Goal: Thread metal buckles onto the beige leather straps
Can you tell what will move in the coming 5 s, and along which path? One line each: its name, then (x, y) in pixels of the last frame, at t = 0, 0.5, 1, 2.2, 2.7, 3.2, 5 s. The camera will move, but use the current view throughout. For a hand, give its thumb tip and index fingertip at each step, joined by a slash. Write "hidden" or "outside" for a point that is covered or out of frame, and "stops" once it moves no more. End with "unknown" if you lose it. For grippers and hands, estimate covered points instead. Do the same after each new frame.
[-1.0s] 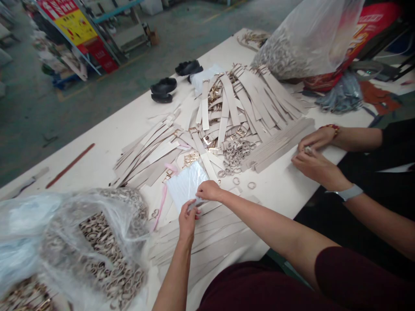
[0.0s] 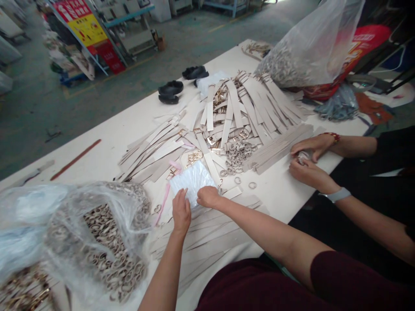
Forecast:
clear plastic packet bag: (193, 184) (194, 182) (193, 183) (193, 182) (194, 188) (194, 190) (159, 167)
stack of tissue-wrapped buckles: (193, 184) (194, 182) (193, 183) (193, 181) (194, 186) (193, 188) (210, 203)
left hand: (189, 202)/(190, 192) (191, 194)/(190, 183) (192, 194)/(190, 183) (200, 194)/(198, 192) (171, 184)/(171, 186) (171, 177)/(172, 180) unknown
right hand: (199, 199)/(202, 199) (201, 202)/(209, 203) unknown

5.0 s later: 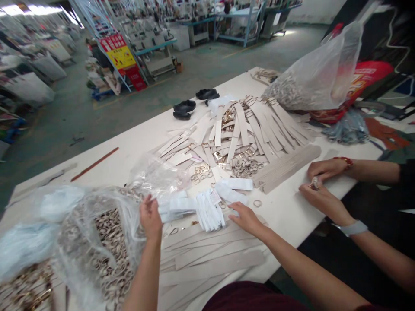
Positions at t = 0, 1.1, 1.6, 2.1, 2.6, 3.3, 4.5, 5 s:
white tissue wrapping paper: (204, 207) (208, 205) (209, 205) (211, 208) (212, 206) (209, 200) (199, 199) (182, 193)
right hand: (231, 215)/(227, 206) (215, 215)/(216, 207) (212, 211)/(215, 214) (214, 201)/(215, 203) (214, 198)/(213, 192) (213, 194)/(210, 189) (196, 187)/(195, 187) (230, 190)/(230, 179)

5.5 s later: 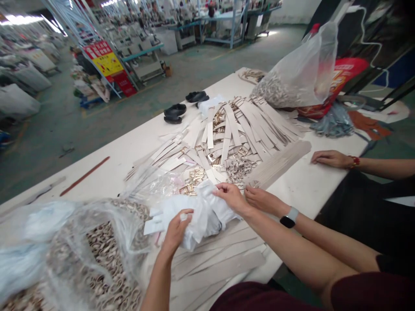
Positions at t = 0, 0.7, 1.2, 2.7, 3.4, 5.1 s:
white tissue wrapping paper: (193, 216) (197, 218) (193, 223) (156, 199) (148, 232) (182, 207)
left hand: (189, 216)/(192, 213) (201, 220)/(195, 230) (190, 220)/(194, 221) (150, 190)/(147, 194) (168, 218)/(166, 215) (209, 202)/(213, 189)

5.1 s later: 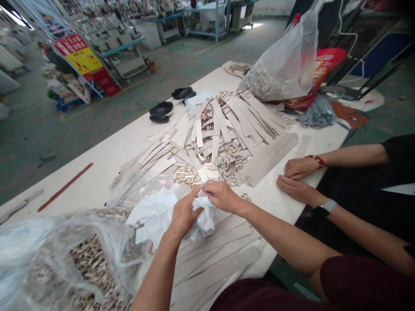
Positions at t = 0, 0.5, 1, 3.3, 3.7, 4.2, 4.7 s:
white tissue wrapping paper: (170, 214) (151, 213) (131, 212) (149, 221) (153, 219) (151, 224) (150, 228)
right hand: (204, 195)/(204, 199) (213, 196)/(212, 197) (202, 208)/(205, 212) (196, 201)/(199, 203) (207, 207)/(204, 202) (216, 208)/(214, 203) (202, 219)/(208, 220)

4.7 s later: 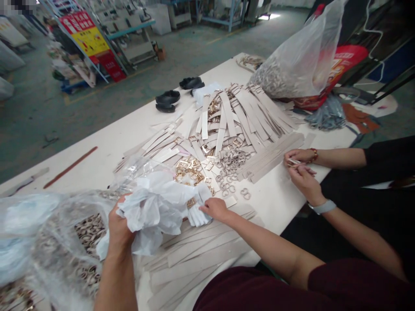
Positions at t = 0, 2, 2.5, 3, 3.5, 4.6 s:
white tissue wrapping paper: (153, 210) (152, 198) (161, 210) (169, 198) (165, 205) (161, 205)
stack of tissue-wrapped buckles: (199, 207) (198, 216) stops
left hand: (142, 205)/(138, 197) (141, 197)/(136, 187) (179, 198)/(184, 190) (168, 198)/(172, 196) (176, 200)/(185, 190) (154, 195)/(150, 203)
right hand: (202, 208)/(208, 210) (200, 197)/(205, 202) (171, 182)/(176, 186) (226, 192)/(226, 188) (175, 190)/(178, 190) (202, 212)/(204, 204)

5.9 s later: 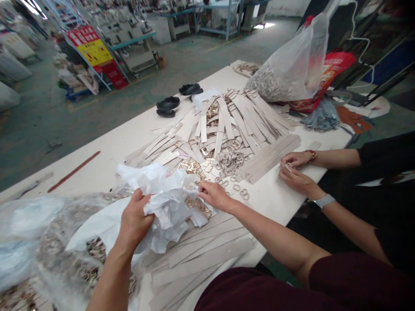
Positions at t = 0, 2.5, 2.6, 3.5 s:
white tissue wrapping paper: (163, 206) (166, 194) (167, 198) (163, 207)
left hand: (151, 209)/(157, 206) (158, 187)/(151, 198) (157, 188)/(151, 198) (154, 194)/(150, 202)
right hand: (198, 195)/(200, 194) (199, 209)/(205, 206) (198, 211)/(204, 208) (197, 185)/(207, 191)

